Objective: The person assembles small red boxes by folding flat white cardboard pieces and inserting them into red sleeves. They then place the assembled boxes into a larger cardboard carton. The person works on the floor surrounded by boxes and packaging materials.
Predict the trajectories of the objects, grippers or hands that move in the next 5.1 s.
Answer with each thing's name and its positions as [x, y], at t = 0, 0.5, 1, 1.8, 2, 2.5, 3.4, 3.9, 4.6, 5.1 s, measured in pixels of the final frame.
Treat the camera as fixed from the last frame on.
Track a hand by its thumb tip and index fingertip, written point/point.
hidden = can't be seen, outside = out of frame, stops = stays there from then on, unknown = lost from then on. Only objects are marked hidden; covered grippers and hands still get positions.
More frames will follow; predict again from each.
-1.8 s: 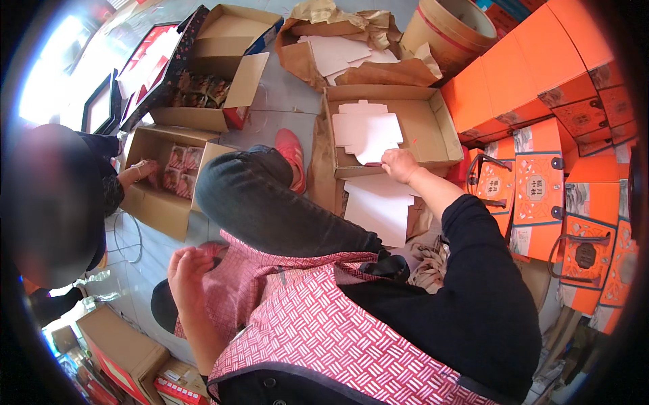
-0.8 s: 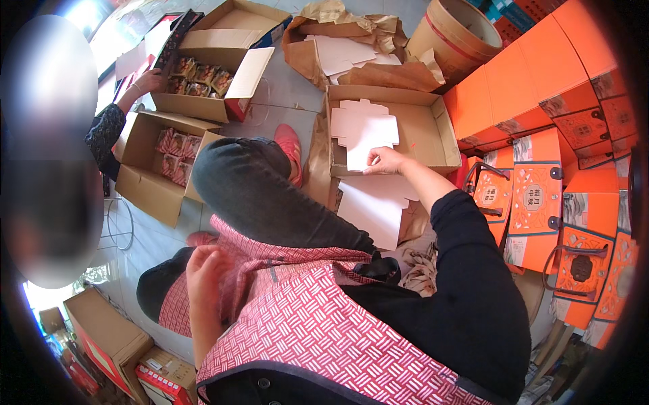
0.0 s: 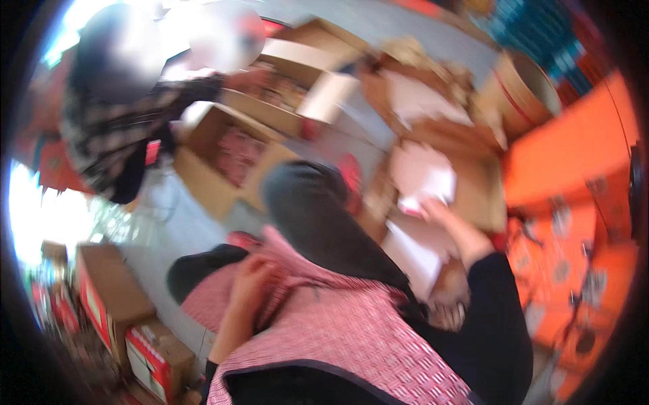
red folding gift box with white interior: [424, 177] [431, 181] [449, 147] [242, 246] [266, 244] [261, 263] [260, 262] [260, 267] [256, 267] [242, 248]
left hand: [275, 263]/[276, 260] [290, 252]/[291, 250] [281, 250]/[278, 245] [232, 294]/[229, 282] [241, 250]/[247, 240] [247, 258]/[250, 245] [249, 270]/[237, 256] [252, 272]/[239, 257] [237, 258]/[244, 252] [197, 242]/[189, 238]
right hand: [422, 209]/[425, 210] [442, 200]/[444, 201] [453, 138]/[454, 141] [257, 158]/[265, 159] [240, 201]/[256, 203] [248, 248]/[235, 236] [251, 230]/[232, 229] [249, 239]/[235, 240] [256, 240]/[236, 243] [251, 221]/[231, 217]

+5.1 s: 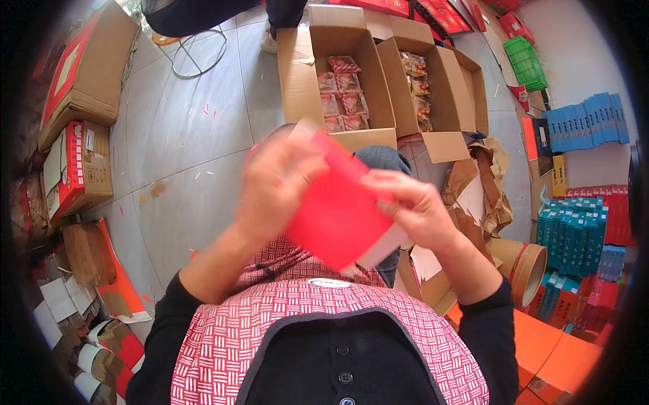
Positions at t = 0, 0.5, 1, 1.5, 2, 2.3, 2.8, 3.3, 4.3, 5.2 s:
red folding gift box with white interior: [337, 208] [337, 204] [333, 207] [342, 216] [336, 219] [341, 221] [334, 226] [332, 230] [339, 148] [314, 79]
left hand: [310, 166]/[302, 151] [315, 174]/[318, 142] [306, 161]/[316, 156] [322, 177]/[315, 151] [314, 175]/[318, 172] [336, 186]/[338, 176] [351, 195]/[351, 187] [345, 197]/[346, 189] [319, 94]/[322, 94] [280, 42]/[286, 45]
right hand: [382, 204]/[369, 182] [389, 189]/[385, 168] [389, 176]/[385, 174] [353, 176]/[341, 163] [365, 164]/[354, 158] [382, 189]/[373, 179] [374, 186]/[372, 181] [373, 204]/[372, 190] [435, 112]/[431, 106] [413, 104]/[416, 106]

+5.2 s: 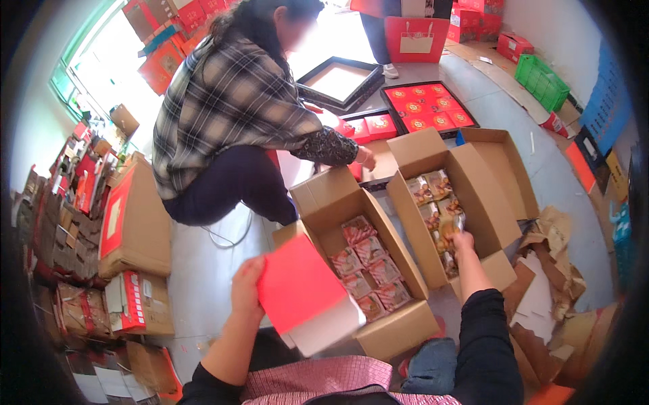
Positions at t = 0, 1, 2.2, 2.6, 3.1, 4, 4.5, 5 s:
red folding gift box with white interior: [302, 289] outside outside outside outside outside outside outside
left hand: [257, 261]/[268, 258] [286, 359]/[300, 337] outside outside outside outside outside outside/[314, 403]
right hand: [446, 235]/[451, 233] outside/[396, 380] outside outside outside outside outside outside

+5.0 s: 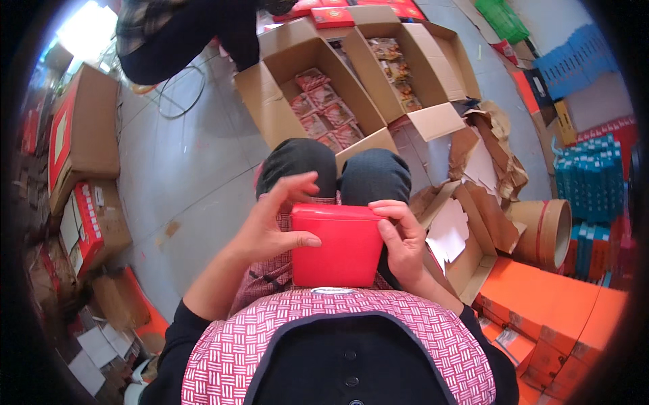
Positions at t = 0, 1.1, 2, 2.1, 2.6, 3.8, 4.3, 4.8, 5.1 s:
red folding gift box with white interior: [337, 245] [336, 222] [366, 41] [357, 26] [327, 23] [334, 22] stops
red folding gift box with white interior: [447, 231] [447, 231] [447, 231] [447, 231] [447, 231] [447, 231] [452, 237] [476, 164] [424, 185]
left hand: [323, 235]/[316, 188] [309, 177]/[312, 178] [313, 65]/[315, 70] [314, 68]/[316, 67] [283, 79]/[289, 81] [336, 177]/[338, 177] [326, 201]/[330, 200] [394, 154]/[402, 162] [373, 183]/[386, 144]
right hand: [381, 222]/[376, 211] [390, 205]/[379, 177] [380, 65]/[374, 66] [368, 43]/[363, 46] [330, 26]/[328, 35] [420, 259]/[421, 253] [429, 259]/[430, 257] [471, 253]/[475, 250] [398, 308]/[410, 289]

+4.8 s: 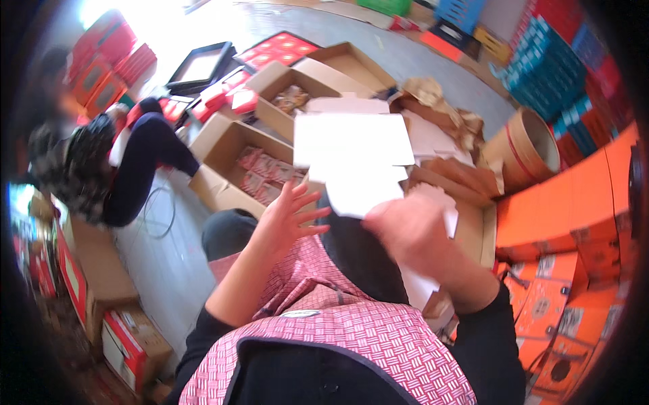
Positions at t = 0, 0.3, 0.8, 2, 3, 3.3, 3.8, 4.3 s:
red folding gift box with white interior: [352, 154] [327, 196] [332, 240] [342, 249] [339, 253] [338, 255] [337, 254] [344, 215]
left hand: [290, 188]/[309, 189] [294, 217]/[292, 183] [285, 273]/[287, 246] [320, 247]/[319, 216] [339, 259]/[330, 233] [331, 246]/[333, 236] [323, 238]/[328, 236] [295, 194]/[272, 177]
right hand: [383, 227]/[385, 222] [328, 301]/[335, 282] [361, 194]/[361, 173] [349, 220]/[332, 209] [358, 237]/[336, 223] [361, 240]/[338, 225] [363, 244]/[340, 228] [378, 211]/[365, 189]

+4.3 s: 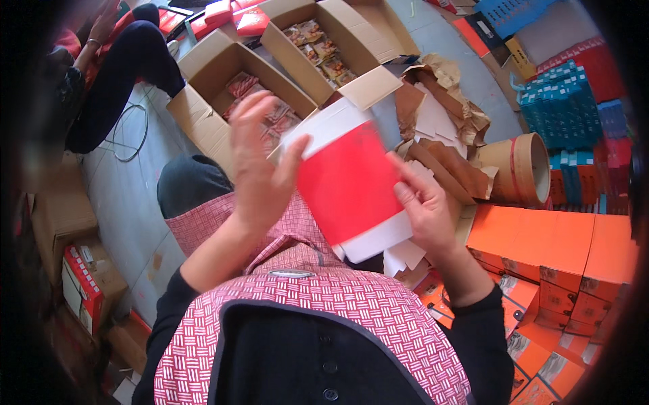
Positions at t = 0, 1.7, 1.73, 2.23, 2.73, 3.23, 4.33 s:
red folding gift box with white interior: [348, 182] [358, 220] [357, 220] [356, 222] [362, 227] [356, 225] [346, 227]
left hand: [308, 151]/[283, 123] [336, 188]/[331, 165] [336, 188]/[332, 164] [335, 197]/[335, 184] [376, 208]/[380, 189] [389, 202]/[391, 194] [350, 206]/[345, 195]
right hand: [395, 194]/[386, 165] [367, 191]/[349, 173] [368, 191]/[350, 174] [386, 176]/[377, 166] [393, 199]/[386, 183] [403, 184]/[395, 176] [385, 204]/[379, 197]

